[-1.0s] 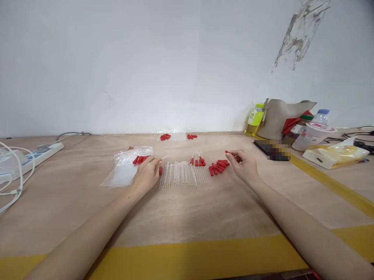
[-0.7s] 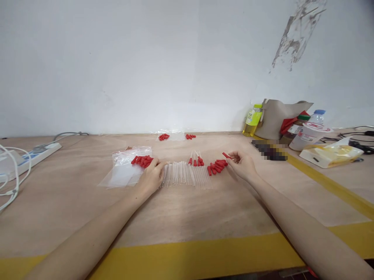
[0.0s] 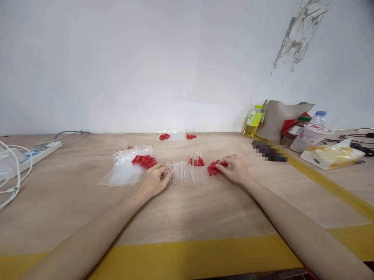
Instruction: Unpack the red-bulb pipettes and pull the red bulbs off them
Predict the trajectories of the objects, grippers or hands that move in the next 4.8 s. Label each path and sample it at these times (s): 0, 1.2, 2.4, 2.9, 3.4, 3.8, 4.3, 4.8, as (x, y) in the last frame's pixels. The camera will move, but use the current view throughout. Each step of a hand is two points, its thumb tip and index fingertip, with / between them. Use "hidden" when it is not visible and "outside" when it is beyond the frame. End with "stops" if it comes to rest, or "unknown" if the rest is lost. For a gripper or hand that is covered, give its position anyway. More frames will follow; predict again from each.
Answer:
red rubber bulb: hidden (204, 158) (214, 165) (221, 157) (217, 164) hidden hidden hidden
clear glass pipette tube: hidden (192, 154) (165, 163) (167, 171) hidden hidden hidden hidden
red rubber bulb: (202, 162) (202, 162) (202, 162) (202, 162) (202, 162) (202, 162) (202, 162) (204, 153)
clear glass pipette tube: (199, 154) (199, 154) (199, 154) (199, 154) (199, 154) (199, 154) (199, 154) (199, 145)
red rubber bulb: hidden hidden hidden hidden hidden (208, 171) (199, 172) (199, 172)
left hand: (172, 171)/(171, 170) (164, 166)/(165, 158) (163, 166)/(166, 165) (167, 166)/(173, 164) (175, 170)/(178, 164) (172, 170)/(174, 162) (175, 184)/(177, 171) (176, 186)/(175, 165)
right hand: (218, 165)/(218, 166) (201, 159)/(205, 160) (216, 166)/(212, 164) (222, 159)/(222, 157) (212, 166)/(214, 166) (211, 166)/(215, 167) (207, 160)/(209, 164) (201, 150)/(205, 155)

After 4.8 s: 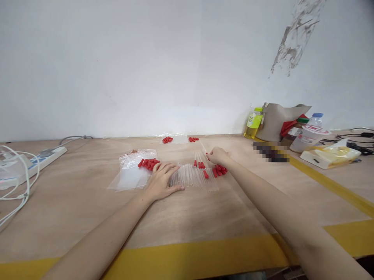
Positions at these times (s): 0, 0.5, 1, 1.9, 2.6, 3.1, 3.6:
red rubber bulb: (208, 156) (203, 178) (200, 185) (223, 159) (226, 163) hidden hidden
clear glass pipette tube: (203, 147) (193, 177) (192, 185) (189, 171) hidden hidden hidden
red rubber bulb: (206, 175) (206, 175) (206, 175) (206, 175) (206, 175) (206, 172) (225, 158)
left hand: (183, 188)/(181, 167) (185, 181)/(188, 175) (187, 184)/(189, 185) (190, 170)/(194, 167) (212, 188)/(208, 179) (196, 160)/(192, 164) unknown
right hand: (205, 152)/(209, 157) (205, 180)/(203, 179) (206, 185)/(201, 187) (225, 161)/(225, 157) (226, 162)/(226, 163) (205, 175)/(210, 175) (225, 161)/(228, 163)

